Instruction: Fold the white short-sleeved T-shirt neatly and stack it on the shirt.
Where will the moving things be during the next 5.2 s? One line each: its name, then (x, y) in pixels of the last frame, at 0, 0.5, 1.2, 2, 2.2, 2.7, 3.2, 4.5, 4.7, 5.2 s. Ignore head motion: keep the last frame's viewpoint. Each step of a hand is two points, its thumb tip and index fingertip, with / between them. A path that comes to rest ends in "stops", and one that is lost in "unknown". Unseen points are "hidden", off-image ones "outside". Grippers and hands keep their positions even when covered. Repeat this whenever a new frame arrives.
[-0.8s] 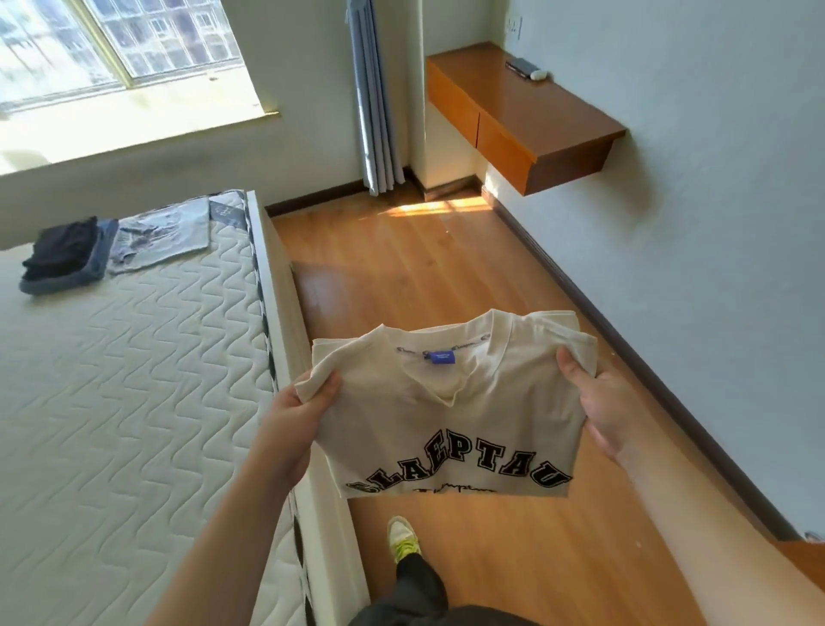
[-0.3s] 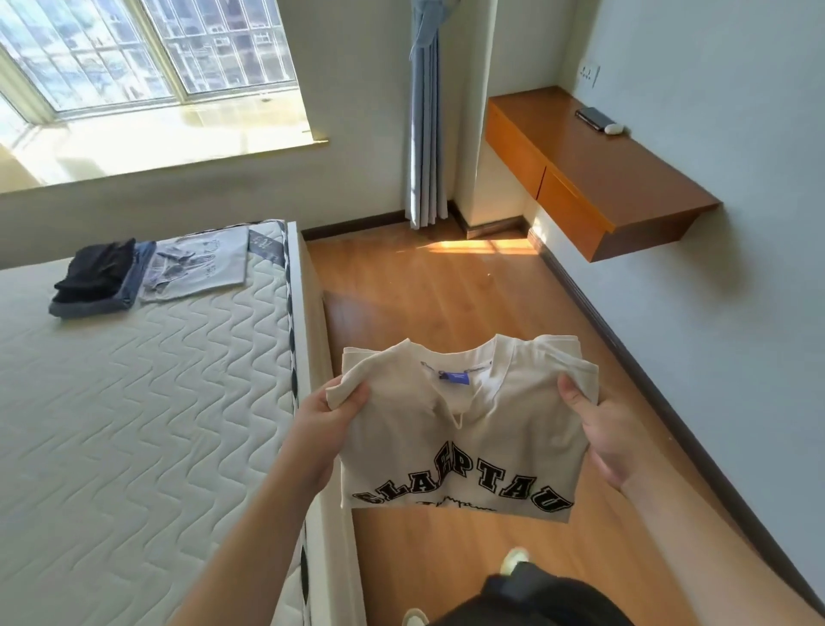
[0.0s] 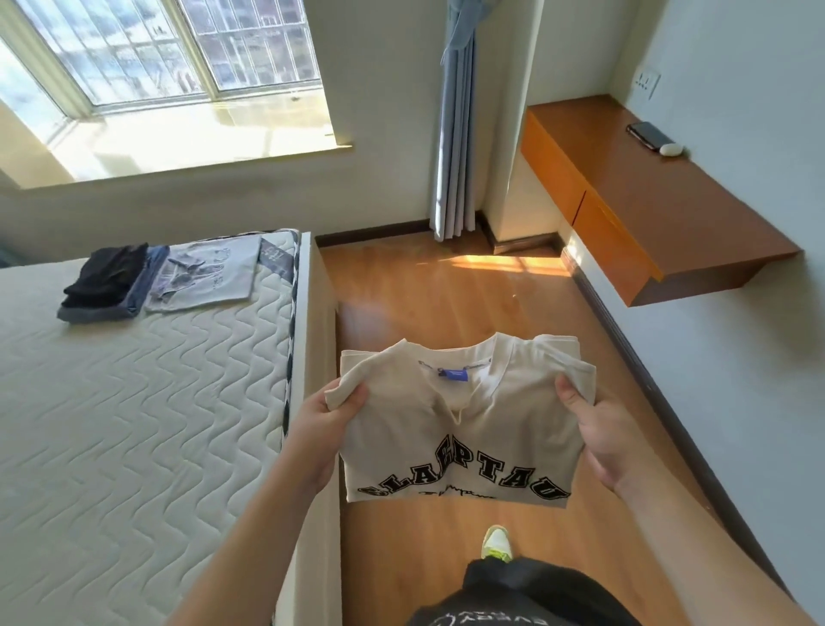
white T-shirt with black lettering: (462, 427) (433, 287) (352, 190) (296, 152) (272, 159) (240, 172) (221, 178) (209, 264) stops
left hand: (368, 386)/(377, 382) (351, 276)/(356, 280) (294, 188)/(299, 197) (253, 176)/(253, 173) (233, 185)/(231, 181) (210, 199)/(207, 204) (197, 199)/(194, 202) (160, 300)/(157, 302) (152, 305)/(155, 311) (143, 309)/(141, 309)
right hand: (555, 375)/(536, 379) (487, 231)/(475, 243) (389, 150)/(383, 156) (303, 111)/(300, 121) (276, 120)/(274, 130) (233, 138)/(235, 144) (211, 155)/(214, 162) (176, 241)/(179, 242) (175, 242)/(181, 244) (168, 242)/(176, 245)

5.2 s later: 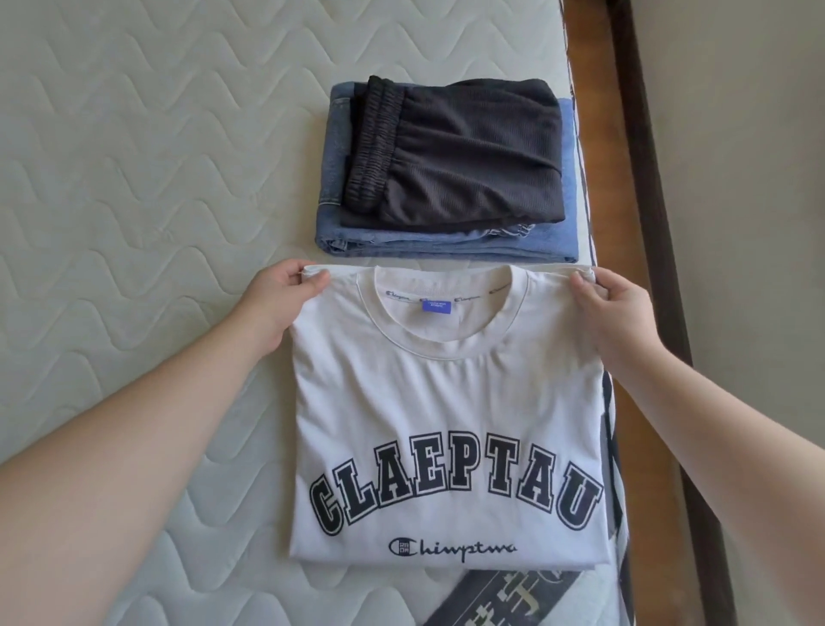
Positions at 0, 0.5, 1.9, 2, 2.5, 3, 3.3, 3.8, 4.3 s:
left hand: (328, 275)/(325, 272) (320, 377)/(296, 367) (438, 466)/(412, 412) (431, 471)/(406, 416) (393, 348)/(359, 303) (404, 327)/(361, 287) (404, 325)/(354, 288) (359, 317)/(326, 280) (384, 496)/(357, 447)
right hand: (571, 275)/(567, 293) (562, 404)/(601, 371) (464, 479)/(481, 425) (472, 480)/(504, 424) (486, 364)/(516, 313) (477, 338)/(522, 291) (477, 338)/(519, 291) (529, 337)/(558, 296) (476, 515)/(493, 461)

